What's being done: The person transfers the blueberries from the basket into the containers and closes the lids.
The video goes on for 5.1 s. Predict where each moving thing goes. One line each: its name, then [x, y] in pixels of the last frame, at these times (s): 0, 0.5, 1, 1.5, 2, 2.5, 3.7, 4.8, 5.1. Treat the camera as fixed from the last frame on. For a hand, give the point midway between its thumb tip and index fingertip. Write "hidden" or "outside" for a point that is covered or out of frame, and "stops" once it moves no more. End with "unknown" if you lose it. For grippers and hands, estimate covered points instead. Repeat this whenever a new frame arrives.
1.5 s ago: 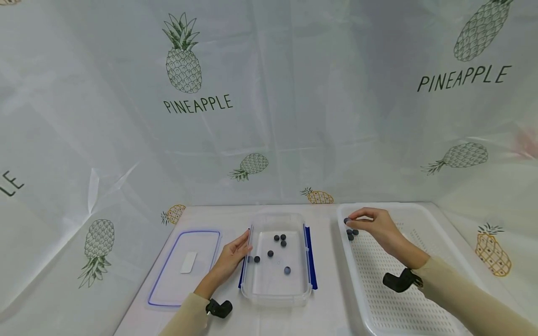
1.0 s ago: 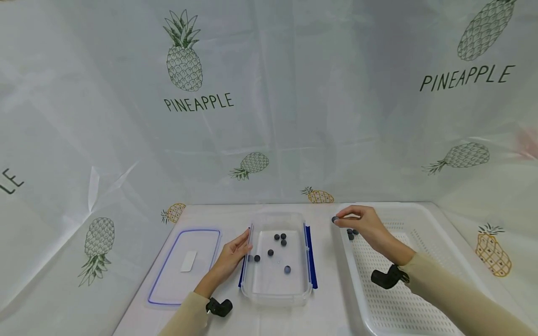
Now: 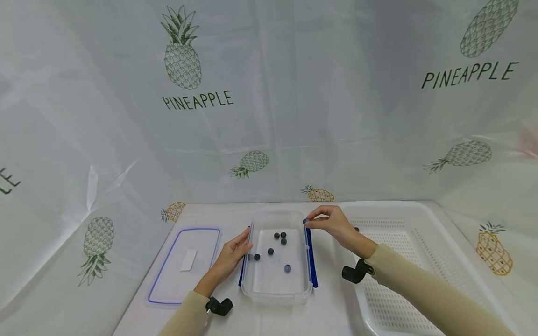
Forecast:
blueberry: [305, 221] [299, 228] [280, 247] stops
right hand: [310, 224] [303, 231] [301, 233] [317, 220] [344, 211] [358, 215] [359, 235] [357, 239] [356, 239]

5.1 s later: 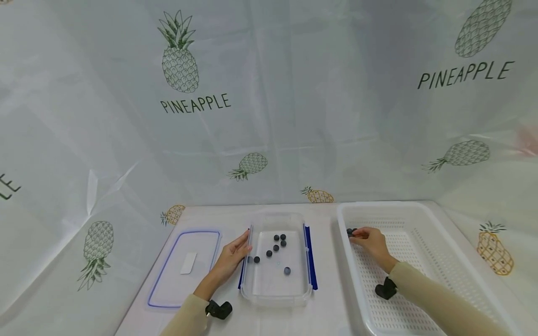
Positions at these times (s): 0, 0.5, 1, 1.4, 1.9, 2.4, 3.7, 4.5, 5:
blueberry: [351, 235] [351, 235] [351, 232] [355, 229] [355, 224] [351, 219] [323, 214] [299, 218] [290, 225]
right hand: [356, 240] [356, 240] [359, 236] [361, 232] [361, 227] [357, 222] [327, 217] [302, 220] [293, 228]

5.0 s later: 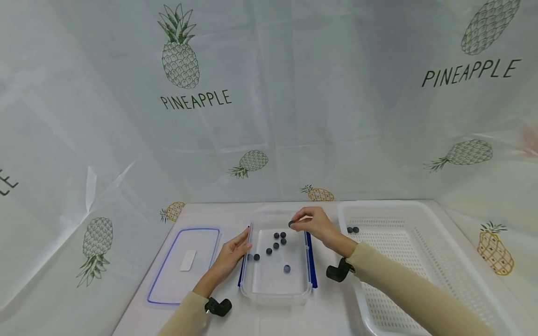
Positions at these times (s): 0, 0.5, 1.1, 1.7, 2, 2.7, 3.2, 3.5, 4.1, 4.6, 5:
blueberry: [291, 224] [289, 231] [282, 249] stops
right hand: [293, 226] [291, 235] [297, 229] [330, 213] [346, 212] [361, 219] [364, 225] [364, 228] stops

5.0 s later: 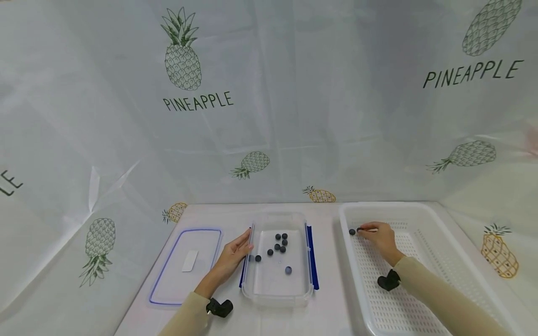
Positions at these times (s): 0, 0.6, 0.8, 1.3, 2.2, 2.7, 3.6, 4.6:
blueberry: [360, 230] [362, 223] [361, 221] [358, 218] [328, 220] [306, 224] [258, 282] [258, 282]
right hand: [365, 232] [368, 226] [368, 223] [363, 219] [332, 222] [310, 227] [296, 234] [326, 217]

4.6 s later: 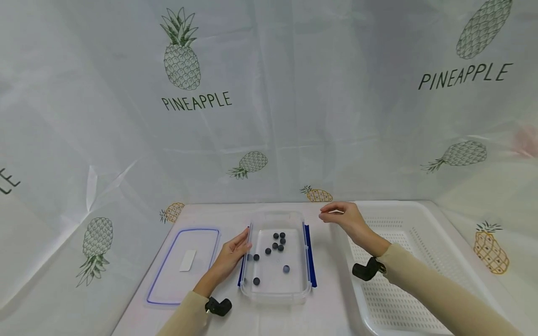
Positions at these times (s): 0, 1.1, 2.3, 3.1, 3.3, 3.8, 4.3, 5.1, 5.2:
blueberry: [349, 230] [349, 230] [349, 230] [349, 229] [349, 228] [353, 226] [355, 224] [350, 220] [347, 219]
right hand: [323, 216] [357, 217] [355, 233] [353, 232] [353, 231] [358, 228] [361, 226] [354, 221] [352, 221]

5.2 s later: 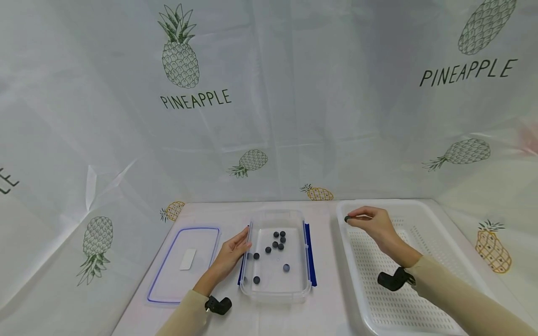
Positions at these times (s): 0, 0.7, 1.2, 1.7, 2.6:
blueberry: [347, 218] [323, 218] [302, 225] [294, 234] [285, 259]
right hand: [352, 220] [326, 221] [306, 228] [297, 237] [300, 236]

